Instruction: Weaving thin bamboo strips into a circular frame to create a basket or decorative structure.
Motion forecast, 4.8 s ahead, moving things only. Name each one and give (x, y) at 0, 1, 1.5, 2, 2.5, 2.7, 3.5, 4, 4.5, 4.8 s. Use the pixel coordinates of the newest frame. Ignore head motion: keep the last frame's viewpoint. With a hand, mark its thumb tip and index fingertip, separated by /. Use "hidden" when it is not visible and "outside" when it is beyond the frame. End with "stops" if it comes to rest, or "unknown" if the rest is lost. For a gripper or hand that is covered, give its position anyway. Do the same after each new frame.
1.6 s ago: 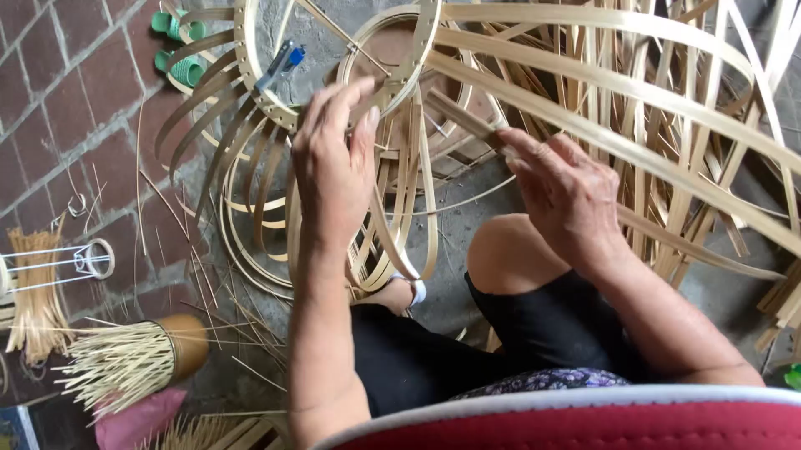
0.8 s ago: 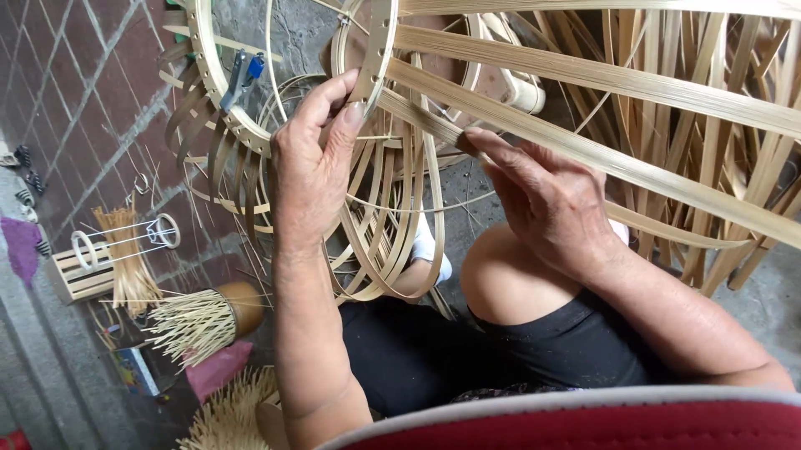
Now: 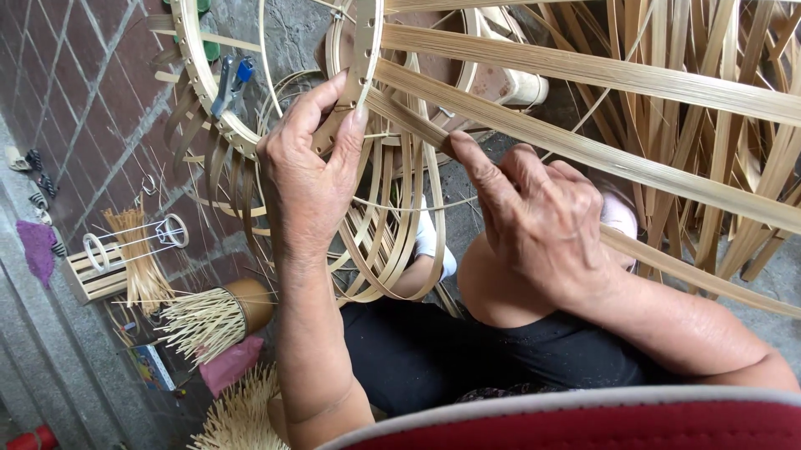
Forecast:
round bamboo frame with radiating ribs: (278, 44) (278, 37) (268, 36) (328, 31) (301, 21) stops
long flat bamboo strip: (601, 234) (597, 228) (668, 193) stops
long flat bamboo strip: hidden hidden hidden hidden hidden hidden hidden (736, 146) (744, 155) (648, 211)
left hand: (362, 112)/(343, 79) (361, 112)/(345, 82) (352, 117)/(338, 86) (346, 174)/(325, 146) (308, 168)/(290, 145) (314, 166)/(299, 145) (325, 169)/(316, 154) (327, 175)/(325, 161) (331, 192)/(332, 177) (353, 203)/(350, 191)
right hand: (484, 174)/(461, 131) (490, 183)/(449, 120) (512, 330)/(490, 317) outside (658, 158)/(654, 153) (663, 114)/(669, 115) (706, 98)/(737, 66) (733, 226)/(695, 207) (773, 251)/(730, 193) (628, 302)/(617, 287)

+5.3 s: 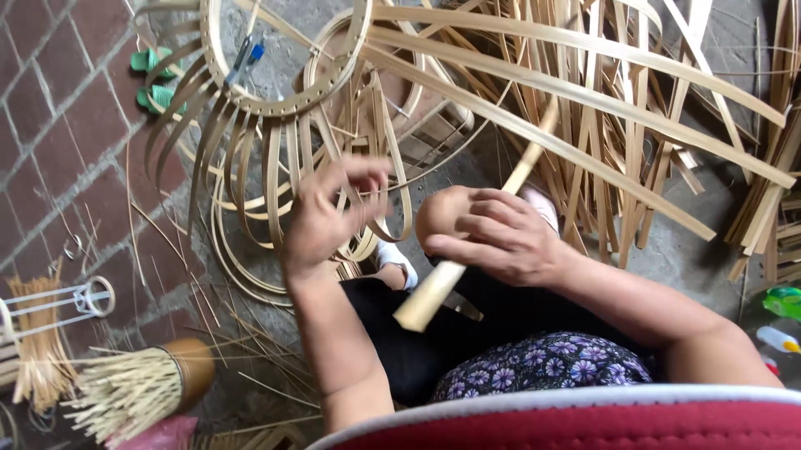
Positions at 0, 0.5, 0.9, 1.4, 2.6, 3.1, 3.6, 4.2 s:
round bamboo frame with radiating ribs: (285, 27) (285, 27) (285, 27) (285, 27) (311, 18) (312, 23) stops
long flat bamboo strip: (523, 169) (532, 207) (519, 200) (514, 191) (531, 181) stops
left hand: (385, 193)/(379, 160) (304, 150)/(310, 137) (349, 117)/(337, 100) (334, 73)/(330, 52) (376, 54)/(362, 28) (371, 60)/(362, 32) (370, 68)/(360, 36) (370, 67)/(361, 33)
right hand: (460, 250)/(432, 237) (443, 204)/(430, 153) (472, 178)/(448, 127) (493, 168)/(468, 111) (485, 130)/(469, 91) (481, 134)/(465, 90) (478, 135)/(460, 91) (482, 129)/(465, 88)

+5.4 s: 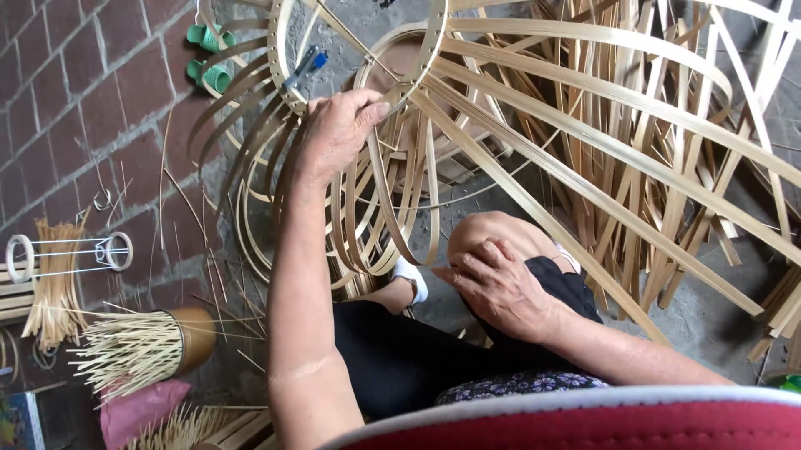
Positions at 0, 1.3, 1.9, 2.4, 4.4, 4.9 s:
round bamboo frame with radiating ribs: (357, 31) (350, 38) (357, 37) (357, 36) (373, 23) (378, 37)
left hand: (386, 112)/(386, 111) (384, 94)/(385, 94) (392, 87)/(383, 92) (391, 90)/(384, 95) (401, 86)/(390, 93) (402, 86)/(391, 90)
right hand: (467, 295)/(437, 266) (600, 204)/(615, 195) (598, 197)/(601, 198) (636, 203)/(648, 201) (600, 178)/(642, 167) (666, 186)/(660, 194)

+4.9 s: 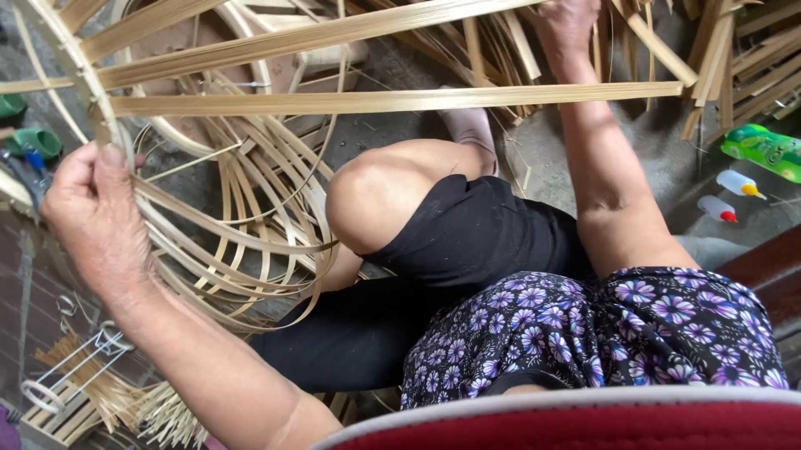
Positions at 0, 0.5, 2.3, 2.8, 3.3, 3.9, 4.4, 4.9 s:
round bamboo frame with radiating ribs: (31, 90) (53, 85) outside outside (18, 277) stops
long flat bamboo strip: hidden hidden (489, 105) (464, 141) (434, 186) (439, 300) (398, 270) (395, 289)
left hand: (115, 139)/(122, 141) (123, 135)/(125, 142) (105, 128)/(106, 118) (76, 175)/(60, 166) (155, 353)/(140, 304) (289, 330)/(281, 291) (344, 309)/(353, 292) (334, 292)/(337, 284)
right hand: outside/(554, 7) (531, 13)/outside (550, 132)/(551, 122) unknown

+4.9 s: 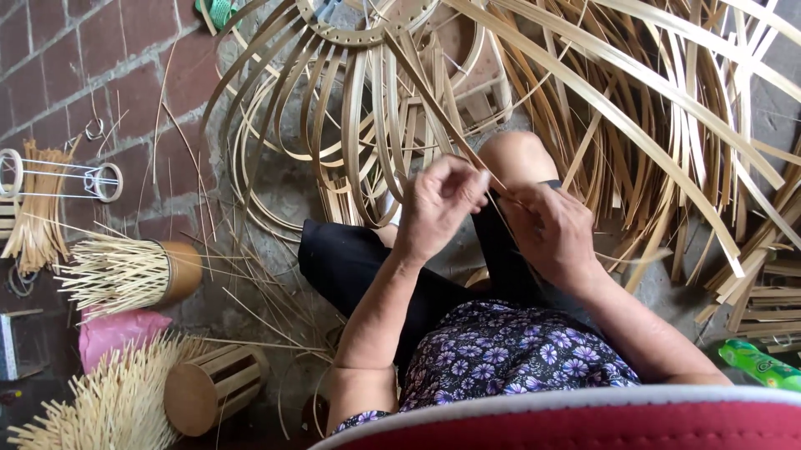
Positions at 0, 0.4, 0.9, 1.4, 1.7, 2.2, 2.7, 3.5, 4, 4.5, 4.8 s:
long flat bamboo strip: (526, 210) (534, 194) (525, 215) (521, 222) (524, 222) (523, 223) (521, 233) (518, 218) (507, 212) (378, 146) (407, 146)
left hand: (487, 182)/(483, 184) (317, 184)/(303, 186) (73, 243)/(87, 213) (396, 164)/(397, 148) (389, 163)/(390, 149) (391, 173)/(390, 165) (382, 173)/(380, 142) (433, 169)/(440, 168) (423, 169)/(426, 164) (395, 153)/(411, 161) (397, 152)/(399, 148)
right hand: (505, 202)/(510, 190) (515, 189)/(511, 183) (508, 206)/(494, 211) (508, 215)/(490, 226) (510, 213)/(492, 229) (507, 212)/(496, 225) (502, 230)/(490, 225) (490, 212)/(485, 212) (490, 202)/(487, 196) (493, 209)/(490, 211) (503, 198)/(500, 200)

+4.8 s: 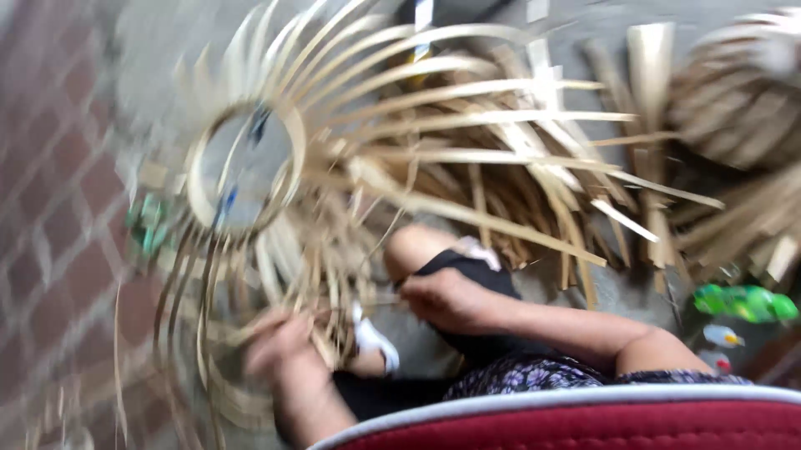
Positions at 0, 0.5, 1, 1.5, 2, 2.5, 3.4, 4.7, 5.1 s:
round bamboo frame with radiating ribs: (245, 169) (245, 169) (245, 169) (245, 169) (245, 169) (245, 169) (245, 169) (240, 191) (246, 186)
long flat bamboo strip: (313, 312) (312, 310) (288, 302) (412, 268) (402, 276) (296, 313) (410, 278) (410, 241) (409, 239)
left hand: (307, 322)/(308, 316) (348, 322)/(347, 316) (353, 323)/(354, 316) outside outside/(173, 445) (294, 312)/(308, 291) (317, 272)/(324, 259) (281, 216)/(275, 202) (287, 212)/(279, 200)
right hand: (410, 308)/(408, 311) (390, 319)/(390, 314) (382, 324)/(394, 318) (421, 265)/(415, 270) (426, 291)/(412, 289) (420, 295)/(408, 276) (502, 282)/(486, 270) (387, 246)/(368, 220) (387, 243)/(368, 217)

